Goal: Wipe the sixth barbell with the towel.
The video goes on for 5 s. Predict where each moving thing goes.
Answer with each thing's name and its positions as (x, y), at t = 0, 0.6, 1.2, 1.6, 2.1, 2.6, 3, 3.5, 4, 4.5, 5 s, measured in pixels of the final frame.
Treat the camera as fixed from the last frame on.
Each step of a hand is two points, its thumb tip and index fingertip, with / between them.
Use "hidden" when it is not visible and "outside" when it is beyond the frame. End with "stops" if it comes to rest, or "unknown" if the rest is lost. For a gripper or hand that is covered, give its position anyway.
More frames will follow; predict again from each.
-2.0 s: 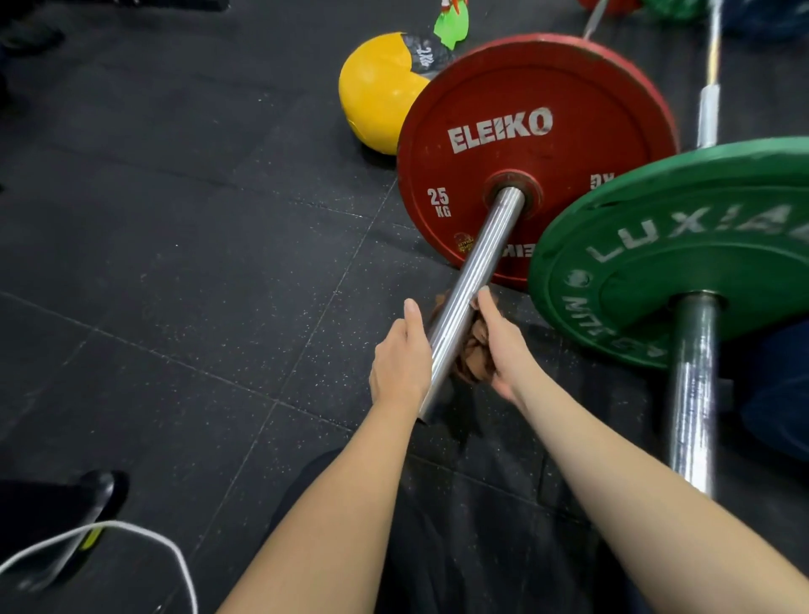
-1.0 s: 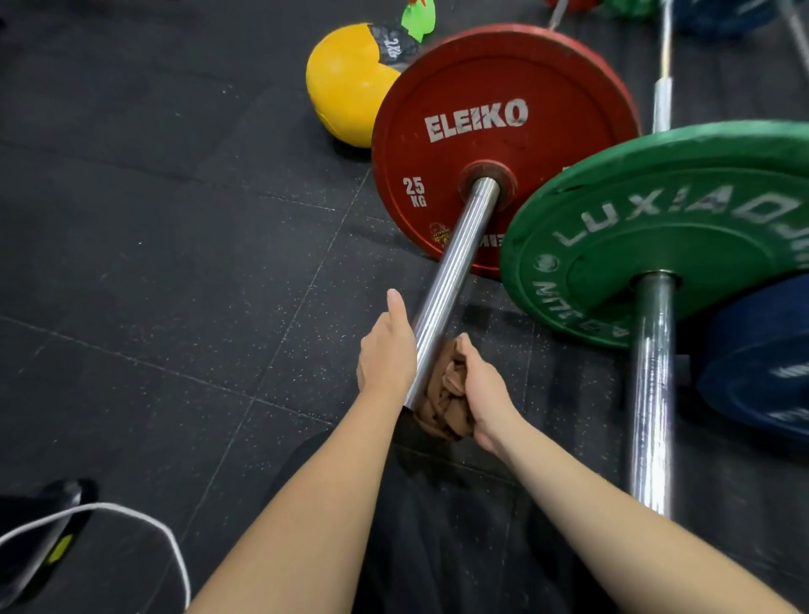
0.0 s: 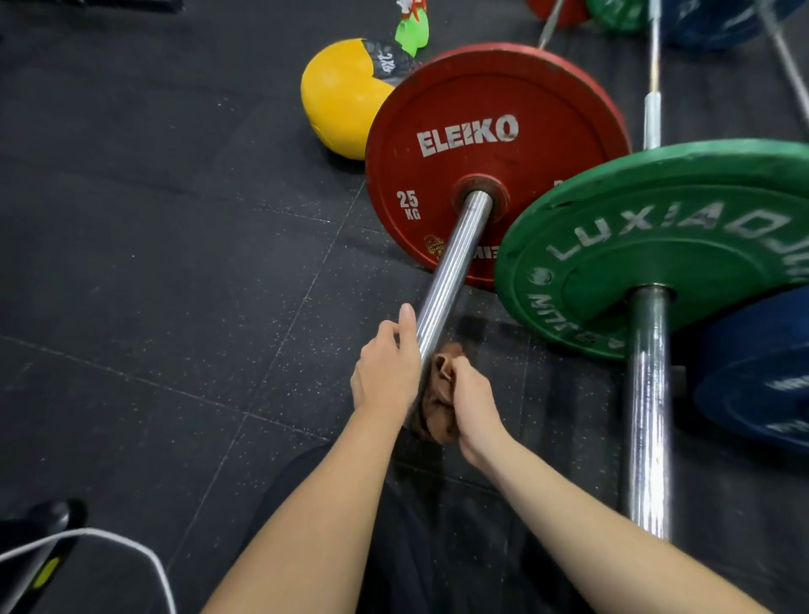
brown towel: (439, 395) (495, 250) (476, 202) (466, 227) (458, 265) (457, 293) (466, 281) (461, 281) (455, 310) (444, 347) (432, 421)
left hand: (406, 306)/(414, 339) (434, 325)/(415, 343) (418, 315)/(410, 343) (410, 316)/(411, 338) (399, 317)/(407, 348) (394, 316)/(407, 345) (391, 314)/(401, 330) (380, 305)/(398, 322) (367, 309)/(409, 337) (356, 307)/(413, 342) (345, 310)/(414, 341)
right hand: (451, 366)/(429, 373) (491, 243)/(491, 257) (472, 201)/(479, 207) (462, 217)/(468, 227) (456, 258)/(456, 272) (454, 296)/(454, 315) (458, 282)/(455, 293) (459, 277)/(461, 292) (453, 303)/(451, 308) (440, 339)/(440, 355) (418, 406)/(428, 426)

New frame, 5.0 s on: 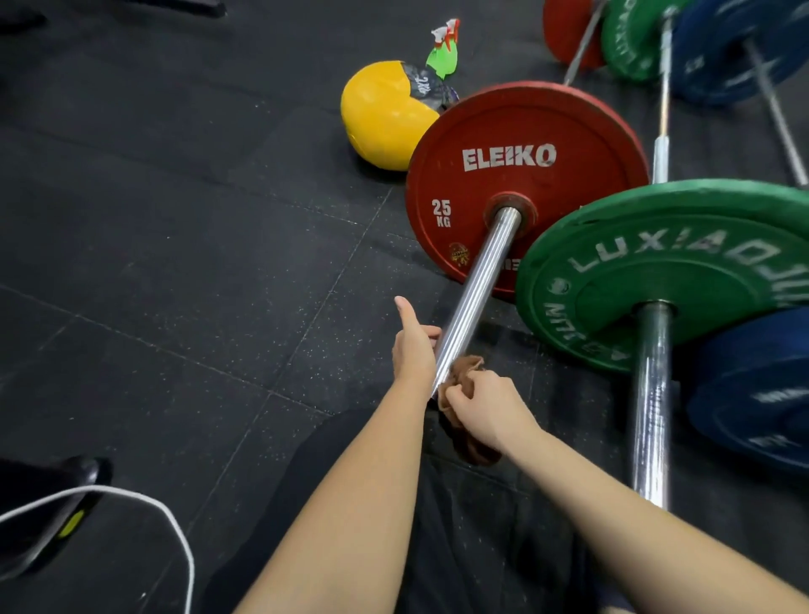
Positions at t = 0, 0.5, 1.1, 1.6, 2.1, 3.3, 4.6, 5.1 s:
brown towel: (464, 399) (474, 305) (434, 270) (500, 211) (496, 237) (488, 272) (463, 317) (449, 335)
left hand: (395, 294)/(447, 330) (465, 278)/(473, 291) (432, 258)/(410, 240) (510, 219)/(507, 219) (497, 233)/(503, 242) (472, 288)/(491, 274) (460, 327)/(475, 316) (454, 339)/(463, 348)
right hand: (451, 385)/(460, 403) (473, 275)/(462, 281) (475, 305)/(518, 300) (474, 303)/(513, 295) (475, 302)/(513, 293) (487, 300)/(514, 294) stops

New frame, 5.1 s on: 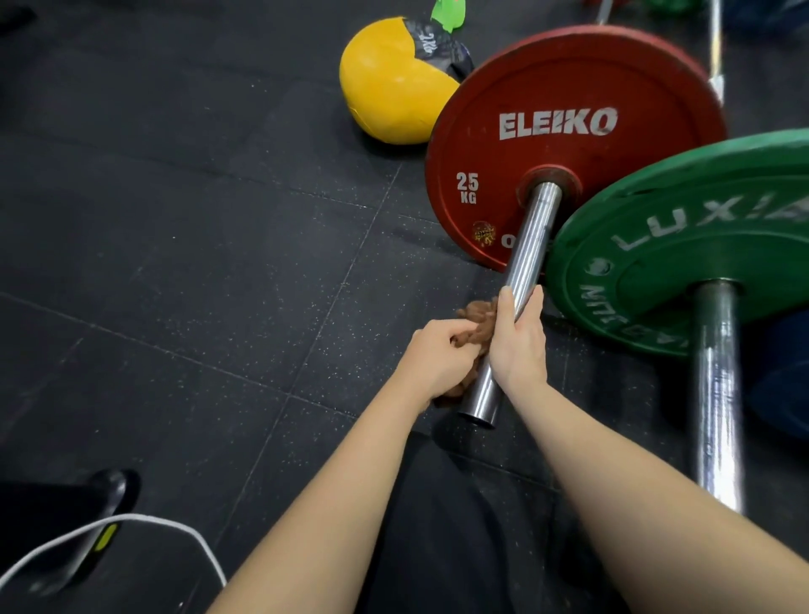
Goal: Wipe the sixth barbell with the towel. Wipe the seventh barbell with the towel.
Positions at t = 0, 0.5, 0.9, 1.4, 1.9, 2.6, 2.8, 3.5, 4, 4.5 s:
brown towel: (471, 335) (473, 352) (482, 351) (544, 359) hidden outside outside outside outside outside
left hand: (478, 339)/(489, 349) (471, 361)/(479, 371) (475, 367)/(491, 375) (506, 333)/(525, 317) unknown
right hand: (512, 287)/(544, 282) (519, 293)/(546, 285) (520, 299)/(548, 288) (657, 280)/(650, 270) unknown

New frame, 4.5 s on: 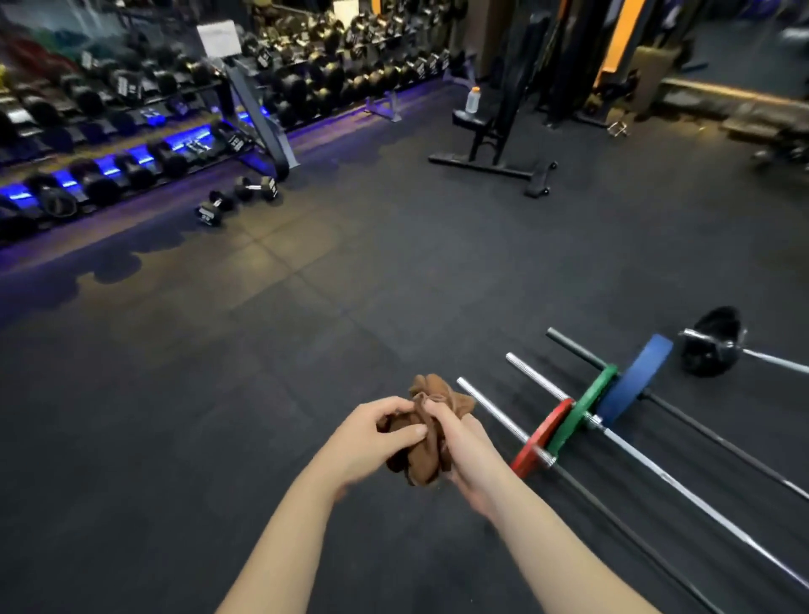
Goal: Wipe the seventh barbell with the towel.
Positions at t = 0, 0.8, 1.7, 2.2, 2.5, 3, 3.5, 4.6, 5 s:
brown towel: (425, 430) (501, 314) (508, 341) (482, 389) (479, 402) (527, 422) (521, 425) (518, 424) (510, 418)
left hand: (425, 429)/(427, 415) (512, 269)/(513, 276) (538, 327)/(537, 329) (490, 378)/(500, 383) (487, 396)/(496, 400) (487, 398)/(500, 402) (488, 395)/(498, 402) (487, 392)/(475, 386) (487, 392)/(473, 389)
right hand: (426, 403)/(416, 399) (513, 303)/(517, 309) (509, 341)/(511, 344) (485, 390)/(489, 395) (481, 405)/(490, 414) (521, 424)/(536, 428) (523, 423)/(529, 430) (519, 424)/(524, 430) (514, 418)/(520, 424)

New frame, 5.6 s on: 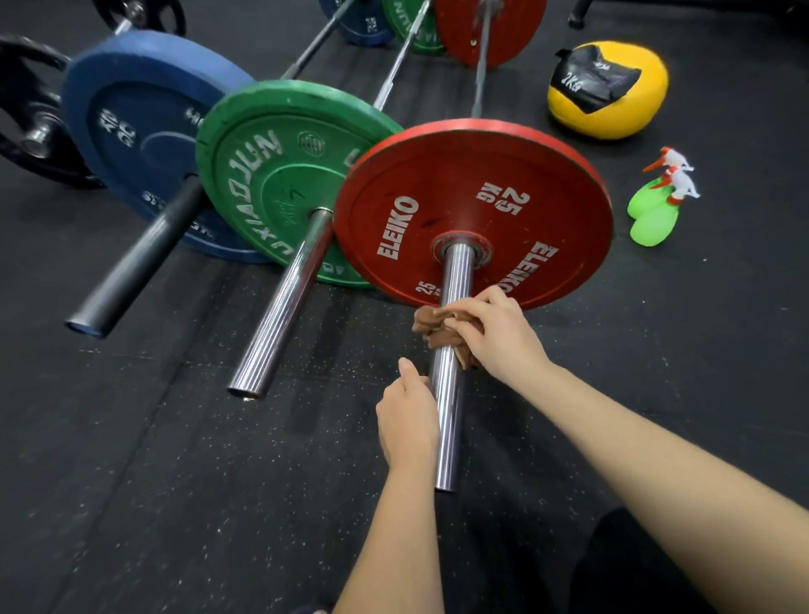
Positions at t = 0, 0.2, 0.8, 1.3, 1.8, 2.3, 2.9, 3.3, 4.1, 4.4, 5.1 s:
brown towel: (444, 333) (445, 304) (446, 342) (445, 365) (450, 416) (467, 476) (495, 327) (443, 295) (470, 317) (472, 338) (472, 359)
left hand: (395, 362)/(431, 378) (403, 372)/(429, 381) (384, 368)/(412, 371) (373, 360)/(419, 373) (370, 356)/(424, 368) (366, 360)/(422, 374) (453, 360)/(427, 367) (440, 353)/(431, 372) (439, 356)/(433, 375) stops
right hand: (452, 316)/(445, 305) (450, 289)/(445, 281) (457, 330)/(450, 319) (455, 352)/(444, 341) (458, 408)/(443, 393) (457, 472)/(439, 451) (503, 313)/(501, 309) (458, 292)/(452, 282) (471, 301)/(466, 287) (471, 319)/(463, 308) (467, 337)/(461, 330)

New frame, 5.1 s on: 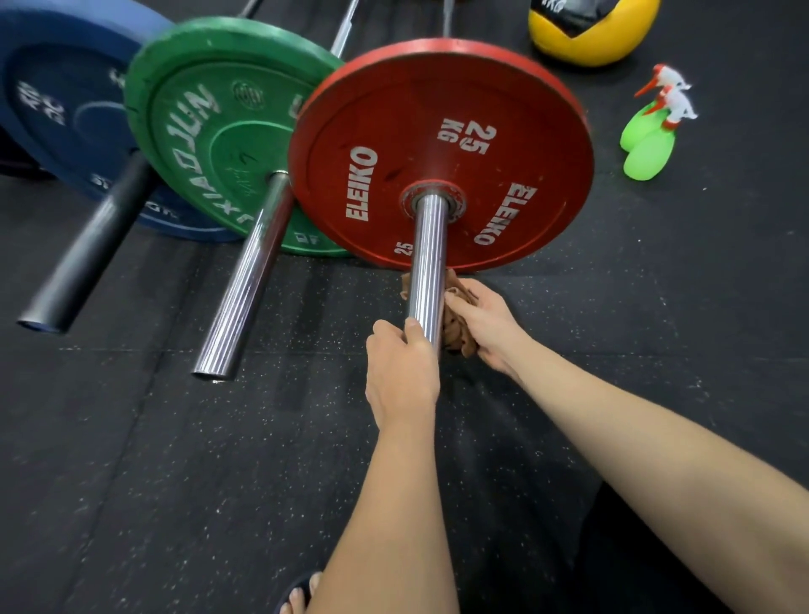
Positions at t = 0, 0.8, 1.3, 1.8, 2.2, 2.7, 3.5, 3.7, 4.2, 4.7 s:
brown towel: (453, 317) (417, 325) (442, 350) (456, 401) (464, 408) (471, 426) (478, 332) (480, 285) (452, 211) (449, 217)
left hand: (407, 318)/(409, 341) (407, 317)/(408, 340) (405, 317)/(410, 338) (403, 323)/(406, 339) (390, 327)/(402, 346) (401, 318)/(406, 341) (407, 307)/(402, 331) stops
right hand: (445, 294)/(440, 287) (425, 315)/(416, 303) (432, 327)/(423, 319) (432, 369)/(415, 353) (436, 382)/(430, 376) (446, 403)/(428, 392) (468, 330)/(478, 314) (477, 274)/(485, 278) (454, 209)/(451, 194) (456, 222)/(451, 213)

